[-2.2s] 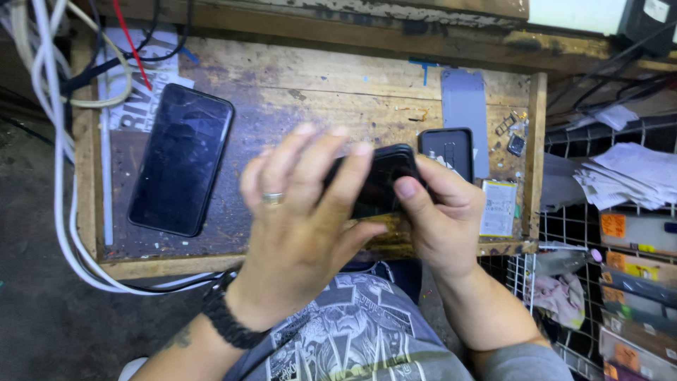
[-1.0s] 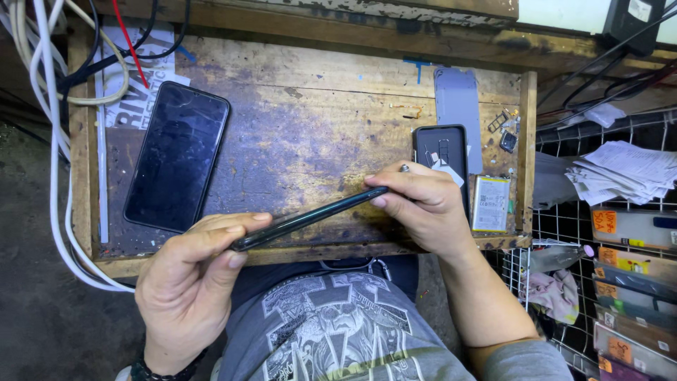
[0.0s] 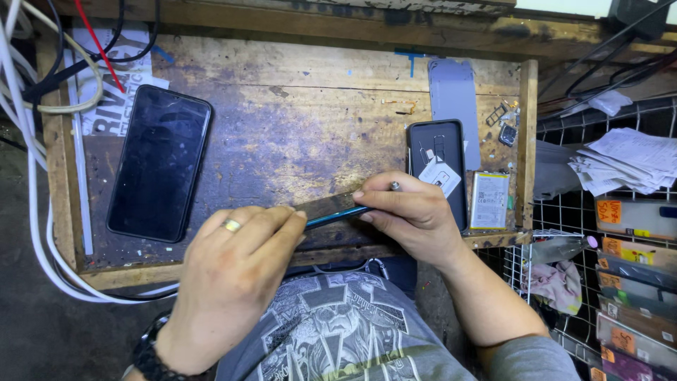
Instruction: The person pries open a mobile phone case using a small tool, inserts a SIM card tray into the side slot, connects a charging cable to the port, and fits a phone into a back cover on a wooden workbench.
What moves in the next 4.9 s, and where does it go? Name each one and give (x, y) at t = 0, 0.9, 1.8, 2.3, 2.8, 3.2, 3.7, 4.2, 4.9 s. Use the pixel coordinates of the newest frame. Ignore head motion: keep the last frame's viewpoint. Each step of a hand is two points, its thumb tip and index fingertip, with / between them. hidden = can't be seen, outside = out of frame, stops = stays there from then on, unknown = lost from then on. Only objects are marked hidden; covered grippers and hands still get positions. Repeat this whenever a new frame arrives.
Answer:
blue-edged smartphone: (315, 215) (310, 215) (299, 213) (307, 226) (337, 234) (358, 215) (362, 209) (362, 206) (346, 201)
slim silver pry tool: (395, 186) (375, 188) (329, 210) (367, 194) (398, 188) (435, 163) (439, 173) (443, 178) (406, 182)
left hand: (290, 245)/(298, 219) (299, 230)/(293, 217) (280, 227)/(270, 225) (273, 245)/(264, 227) (336, 255)/(317, 232) (352, 234)/(339, 210) (362, 236)/(353, 214) (367, 240)/(356, 213) (330, 216)/(335, 191)
right hand: (363, 218)/(356, 197) (347, 224)/(336, 206) (330, 229)/(302, 207) (334, 231)/(323, 210) (354, 241)/(346, 213) (404, 205)/(393, 185) (390, 227)/(392, 202) (393, 233)/(397, 212) (370, 217)/(365, 192)

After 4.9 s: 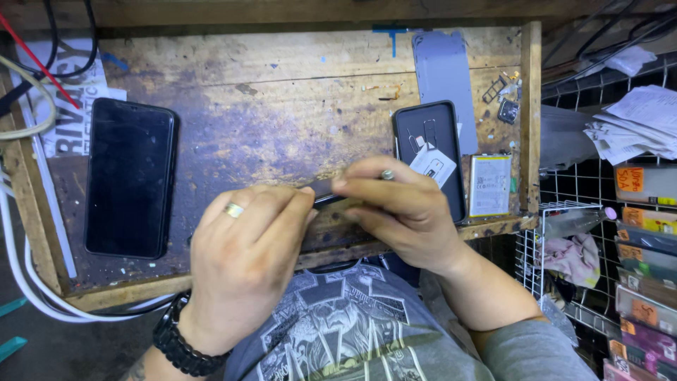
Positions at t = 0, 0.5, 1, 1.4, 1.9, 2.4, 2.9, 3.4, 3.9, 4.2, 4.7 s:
blue-edged smartphone: (323, 201) (323, 194) (304, 200) (292, 204) (291, 204) (296, 203) (281, 207) stops
slim silver pry tool: (387, 176) (381, 168) (392, 167) (363, 177) (361, 174) (355, 179) (358, 176) (366, 175) (354, 189) (353, 194) (341, 205)
left hand: (306, 220)/(307, 194) (317, 206)/(312, 186) (269, 214)/(261, 202) (270, 219)/(261, 208) (272, 213)/(263, 207) (286, 213)/(282, 201) (252, 221)/(244, 208) (251, 232)/(235, 214) (249, 238)/(236, 229) (272, 256)/(261, 225) (286, 244)/(278, 222)
right hand: (353, 214)/(344, 190) (348, 197)/(338, 182) (358, 194)/(348, 178) (325, 203)/(317, 186) (324, 205)/(315, 192) (322, 207)/(310, 196) (323, 210)/(313, 193) (331, 206)/(323, 193) (319, 217)/(307, 203) (324, 223)/(312, 210) (316, 230)/(300, 217)

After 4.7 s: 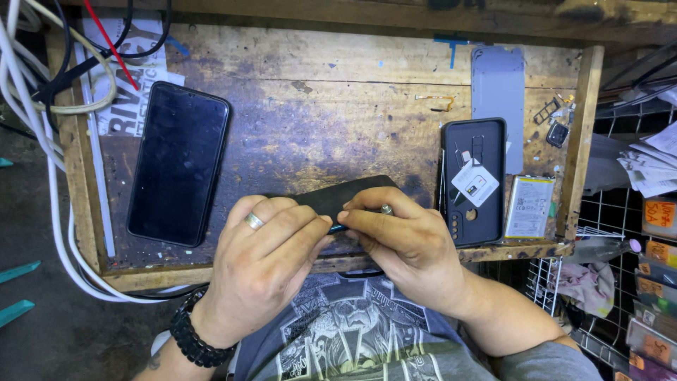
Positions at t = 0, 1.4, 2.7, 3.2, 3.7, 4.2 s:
blue-edged smartphone: (323, 206) (334, 204) (331, 208) (328, 211) (321, 212) (310, 212)
slim silver pry tool: (386, 210) (409, 199) (406, 226) (413, 204) (382, 216) (370, 213)
left hand: (326, 242)/(323, 220) (340, 243)/(349, 211) (335, 253)/(346, 224) (321, 244)/(313, 219) (308, 235)/(303, 215) (308, 224)/(289, 205)
right hand: (356, 231)/(343, 216) (371, 228)/(370, 205) (384, 242)/(374, 221) (381, 226)/(374, 204) (370, 235)/(354, 209) (367, 233)/(338, 217)

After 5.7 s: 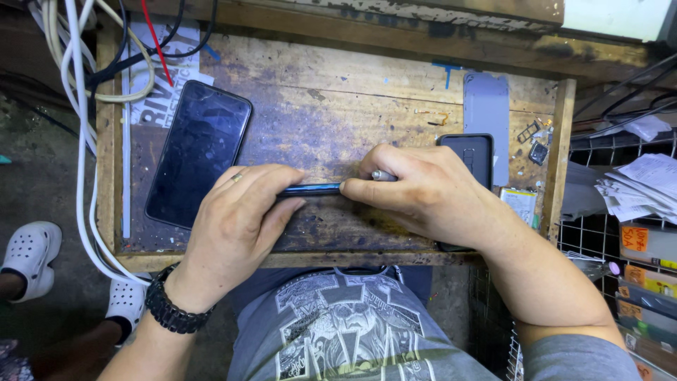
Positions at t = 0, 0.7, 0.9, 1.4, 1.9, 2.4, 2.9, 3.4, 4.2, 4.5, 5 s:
blue-edged smartphone: (317, 189) (322, 194) (330, 188) (328, 165) (323, 175) (328, 187) (333, 190) (326, 200) (318, 187) (316, 188) (323, 190)
left hand: (299, 204)/(296, 175) (307, 198)/(299, 188) (311, 189)/(302, 176) (344, 189)/(300, 116) (332, 186)/(322, 133) (337, 199)/(331, 131) (339, 203)/(340, 141) (347, 208)/(321, 137) (294, 186)/(287, 142) (293, 181)/(287, 137) (362, 227)/(296, 132)
right hand: (374, 206)/(345, 186) (356, 201)/(338, 180) (363, 199)/(350, 176) (356, 196)/(359, 151) (334, 218)/(342, 182) (333, 234)/(347, 180) (335, 237)/(353, 182) (342, 234)/(358, 179) (358, 199)/(359, 163) (355, 204)/(357, 162) (365, 203)/(361, 172)

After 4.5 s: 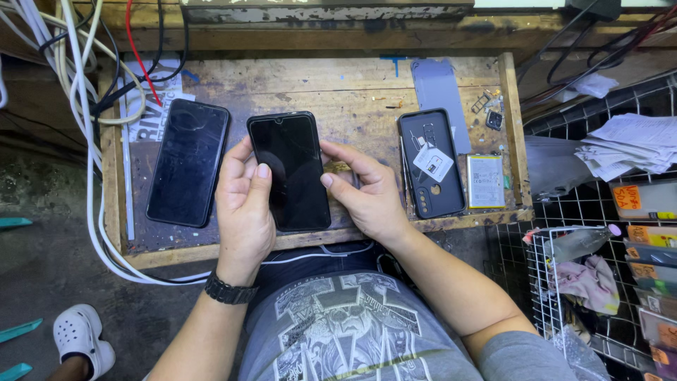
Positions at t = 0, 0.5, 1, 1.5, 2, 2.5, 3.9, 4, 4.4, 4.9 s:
blue-edged smartphone: (290, 170) (293, 167) (284, 151) (289, 148) (282, 159) stops
black SIM tray: (428, 133) (428, 133) (428, 133) (428, 133) hidden hidden (325, 191) stops
tiny white SIM card: (421, 141) (421, 141) (421, 141) (421, 141) (421, 141) (420, 142) (342, 193) (340, 196) (334, 197) (332, 201)
left hand: (267, 164)/(257, 129) (333, 194)/(262, 119) (314, 169)/(259, 99) (306, 166)/(265, 111) (352, 199)/(353, 176) (335, 189)/(342, 165) (320, 182)/(318, 175) stops
right hand: (327, 180)/(321, 144) (333, 173)/(324, 148) (352, 179)/(345, 155) (427, 147)/(430, 143) (384, 205)/(385, 192) (428, 143)/(425, 132) (349, 195)/(346, 189) (347, 195)/(341, 191) (345, 203)/(338, 194) (340, 205)/(342, 177)

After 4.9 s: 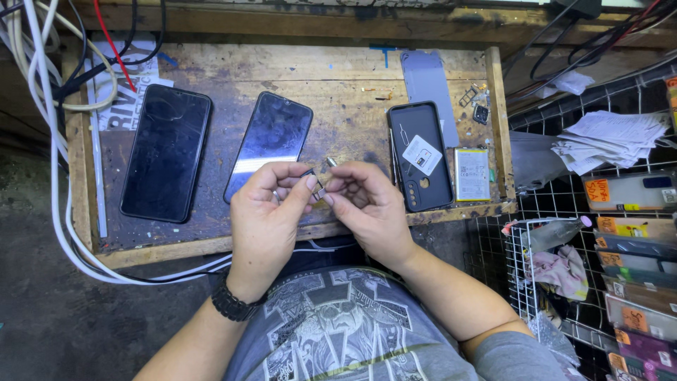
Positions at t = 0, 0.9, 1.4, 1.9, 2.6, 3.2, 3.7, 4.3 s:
blue-edged smartphone: (269, 150) (269, 150) (269, 150) (269, 150) (269, 150) (277, 147) (292, 176) (295, 185)
black SIM tray: (315, 185) (321, 183) (320, 188) (320, 190) (325, 194) (352, 171) (365, 153) (367, 155)
tiny white SIM card: (322, 194) (327, 194) (328, 195) (326, 201) (326, 202) (348, 177) (358, 162) (360, 164)
left hand: (311, 178)/(310, 168) (319, 189)/(316, 172) (315, 187)/(313, 172) (317, 189)/(320, 174) (322, 203)/(327, 180) (293, 182)/(258, 136) (281, 200)/(279, 179) (293, 220)/(284, 193)
right hand: (330, 198)/(333, 170) (333, 191)/(332, 164) (339, 197)/(336, 178) (335, 203)/(333, 164) (328, 206)/(322, 168) (353, 183)/(360, 159) (365, 166)/(380, 139) (367, 167)/(383, 142)

